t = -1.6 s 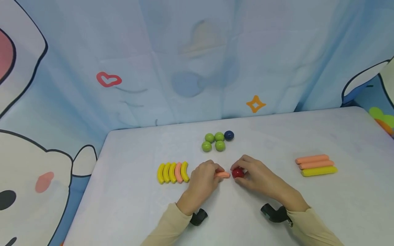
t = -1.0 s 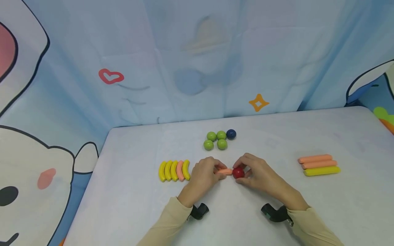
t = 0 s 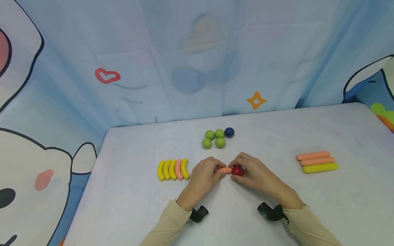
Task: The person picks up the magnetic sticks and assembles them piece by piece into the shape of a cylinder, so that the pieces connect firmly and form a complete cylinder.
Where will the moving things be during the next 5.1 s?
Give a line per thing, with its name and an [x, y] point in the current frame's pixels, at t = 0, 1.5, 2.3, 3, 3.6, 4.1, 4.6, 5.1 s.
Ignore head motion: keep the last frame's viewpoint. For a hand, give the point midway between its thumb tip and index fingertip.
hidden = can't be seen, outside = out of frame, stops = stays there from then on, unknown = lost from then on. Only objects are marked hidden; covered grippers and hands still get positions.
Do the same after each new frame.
curved pink magnetic stick: [223, 170] [243, 169] [246, 168] [246, 165] [243, 165] [240, 168] [240, 168] [247, 166]
red magnetic ball: [237, 171] [259, 173] [261, 172] [260, 171] [255, 172] [251, 186] [251, 186] [256, 185]
green magnetic ball: [220, 143] [230, 145] [228, 159] [227, 164] [228, 166] [227, 166] [227, 165] [234, 162]
left hand: [236, 170] [240, 146] [239, 157] [240, 164] [242, 166] [241, 165] [235, 163] [204, 159]
right hand: [240, 171] [258, 170] [259, 169] [258, 167] [255, 168] [250, 168] [245, 166] [252, 165]

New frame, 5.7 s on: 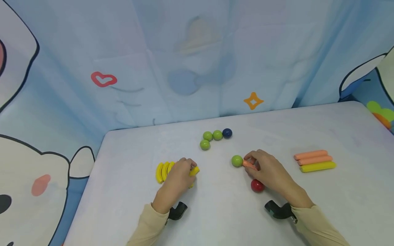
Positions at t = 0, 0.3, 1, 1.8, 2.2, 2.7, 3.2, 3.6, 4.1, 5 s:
curved pink magnetic stick: [250, 165] [247, 165] [238, 168] [238, 167] [236, 166] hidden hidden hidden hidden [273, 187]
curved yellow magnetic stick: [194, 172] [203, 173] [213, 167] [215, 164] [216, 163] [217, 163] [217, 164] [217, 164] [225, 163] [247, 160]
red magnetic ball: [257, 185] [255, 185] [248, 187] [245, 187] [245, 187] [244, 190] [244, 191] [244, 192] [252, 193] [267, 197]
green magnetic ball: [237, 161] [235, 161] [226, 165] [226, 162] [227, 162] [228, 163] [229, 164] [229, 164] [241, 163] [264, 165]
left hand: [206, 171] [214, 172] [225, 166] [226, 163] [226, 163] [227, 164] [228, 164] [228, 163] [217, 148] [218, 146]
right hand: [254, 164] [251, 163] [242, 166] [242, 164] [235, 162] [233, 165] [234, 165] [234, 165] [245, 164] [267, 165]

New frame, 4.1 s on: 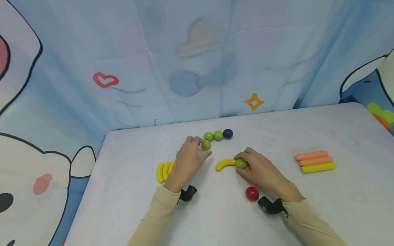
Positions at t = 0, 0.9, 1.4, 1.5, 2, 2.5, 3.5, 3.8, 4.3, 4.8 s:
curved pink magnetic stick: hidden [274, 188] [271, 189] [268, 189] [255, 191] [249, 190] [243, 193] [243, 192] [244, 192] [241, 196]
curved yellow magnetic stick: [225, 163] [248, 161] [247, 161] [245, 161] [234, 164] [232, 161] [236, 161] [239, 161] [239, 160] [233, 164]
curved pink magnetic stick: [178, 171] [178, 171] [178, 171] [178, 171] [178, 171] [178, 171] hidden hidden [196, 172] [211, 166]
red magnetic ball: [252, 193] [267, 197] [262, 197] [258, 198] [245, 201] [236, 198] [226, 196] [226, 194] [226, 194] [224, 200]
green magnetic ball: [241, 163] [265, 165] [263, 166] [261, 167] [250, 170] [247, 169] [246, 177] [248, 176] [248, 177] [244, 180]
green magnetic ball: [206, 146] [206, 146] [213, 164] [214, 167] [218, 166] [218, 162] [222, 159] [226, 158] [226, 158] [220, 162]
left hand: [218, 148] [218, 146] [227, 163] [227, 165] [231, 165] [231, 162] [204, 161] [198, 166] [209, 171] [224, 164]
right hand: [245, 165] [268, 166] [266, 166] [263, 166] [253, 169] [249, 167] [247, 162] [249, 162] [248, 162] [245, 164]

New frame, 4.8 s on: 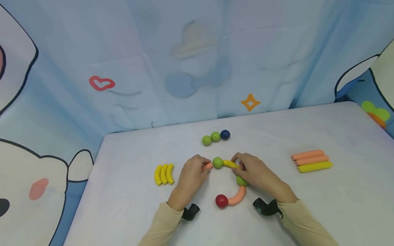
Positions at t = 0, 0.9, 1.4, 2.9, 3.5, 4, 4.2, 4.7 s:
curved pink magnetic stick: [239, 197] [233, 201] [223, 193] [227, 192] [225, 189] [224, 186] stops
red magnetic ball: [222, 201] [222, 201] [213, 189] [210, 186] [209, 182] stops
left hand: [221, 164] [221, 164] [221, 164] [224, 186] [223, 182] [223, 180] stops
right hand: [242, 165] [232, 199] [223, 188] [225, 161] [227, 158] [242, 176] stops

